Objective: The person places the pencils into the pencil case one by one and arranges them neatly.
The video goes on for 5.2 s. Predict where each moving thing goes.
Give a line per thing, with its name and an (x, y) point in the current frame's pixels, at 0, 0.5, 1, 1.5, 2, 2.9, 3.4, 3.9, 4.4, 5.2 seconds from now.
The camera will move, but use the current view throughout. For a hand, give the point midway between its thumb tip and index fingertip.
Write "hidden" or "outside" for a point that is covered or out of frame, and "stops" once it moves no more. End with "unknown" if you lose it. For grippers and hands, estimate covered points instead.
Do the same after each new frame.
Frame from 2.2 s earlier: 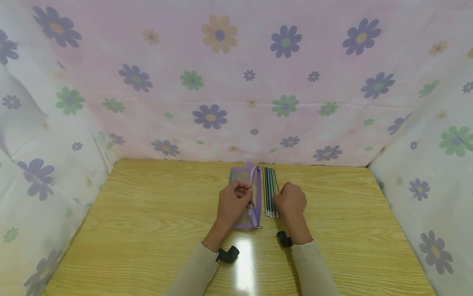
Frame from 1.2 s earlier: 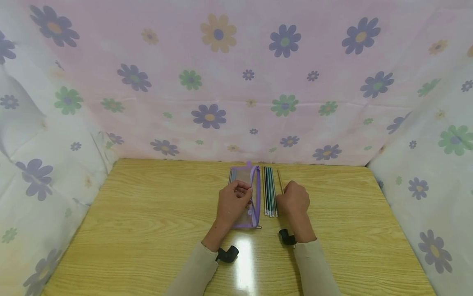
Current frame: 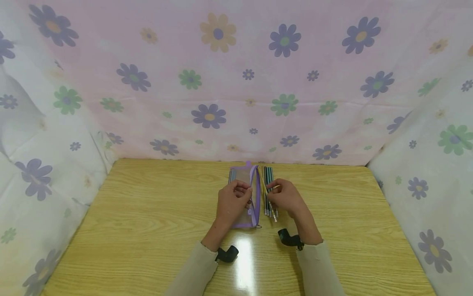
yellow striped pencil: (268, 195) (262, 196) (261, 197) (258, 195) (254, 193) hidden hidden hidden hidden hidden
right hand: (263, 193) (257, 194) (255, 192) (253, 190) (250, 189) (258, 185) (266, 184) (270, 186) (271, 189) (278, 196)

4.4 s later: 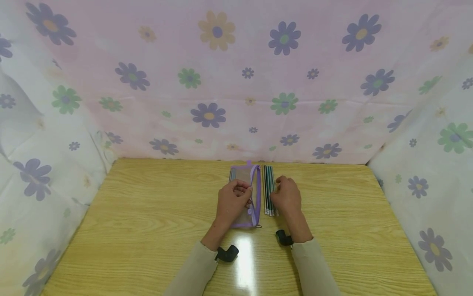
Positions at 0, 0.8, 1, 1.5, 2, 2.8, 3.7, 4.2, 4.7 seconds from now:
teal striped pencil: (274, 191) (280, 190) (280, 190) (282, 191) (270, 193) (263, 195) (255, 194) (253, 195) hidden
right hand: (271, 188) (278, 195) (279, 195) (277, 192) (266, 190) (258, 191) (251, 189) (250, 190) (256, 188)

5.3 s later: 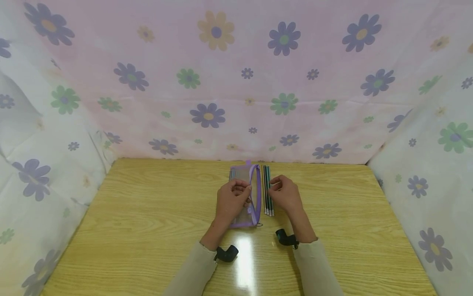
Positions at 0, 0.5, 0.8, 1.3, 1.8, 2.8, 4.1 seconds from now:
teal striped pencil: (271, 190) (271, 190) (271, 190) (273, 191) (278, 192) (278, 195) (262, 194)
right hand: (266, 187) (268, 189) (269, 189) (271, 193) (277, 198) (273, 195) (257, 193)

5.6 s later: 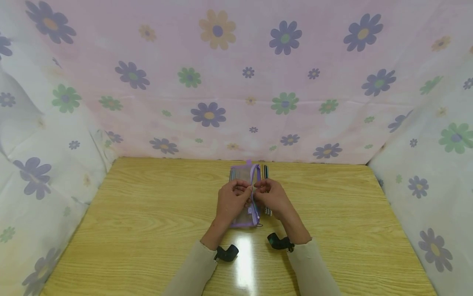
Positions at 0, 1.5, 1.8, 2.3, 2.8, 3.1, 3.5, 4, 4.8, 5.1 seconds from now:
right hand: (250, 190) (262, 187) (265, 187) (266, 189) (267, 191) (271, 196) (273, 198) (274, 199) (267, 196) (263, 196)

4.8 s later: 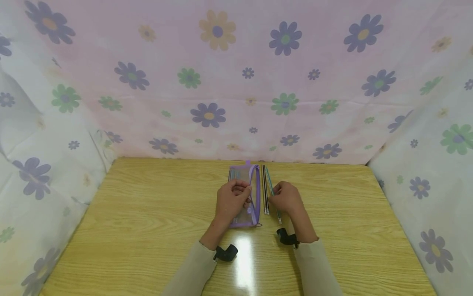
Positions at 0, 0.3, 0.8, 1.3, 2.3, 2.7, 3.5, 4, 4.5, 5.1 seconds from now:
teal striped pencil: (273, 195) (269, 195) (260, 195) (258, 196) (252, 195) (250, 195) hidden hidden hidden hidden
right hand: (266, 196) (263, 196) (255, 195) (253, 193) (249, 192) (249, 193) (254, 190) (263, 190) (264, 192) (270, 195)

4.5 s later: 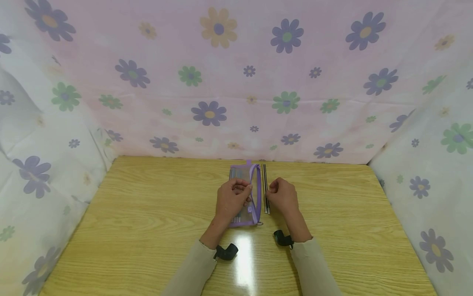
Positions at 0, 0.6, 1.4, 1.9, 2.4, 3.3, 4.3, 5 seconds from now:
black striped pencil: (267, 189) (273, 191) (278, 192) (279, 193) (280, 195) (266, 194) (259, 194) (255, 192)
right hand: (265, 191) (270, 194) (276, 197) (277, 198) (276, 198) (261, 194) (253, 191) (251, 191)

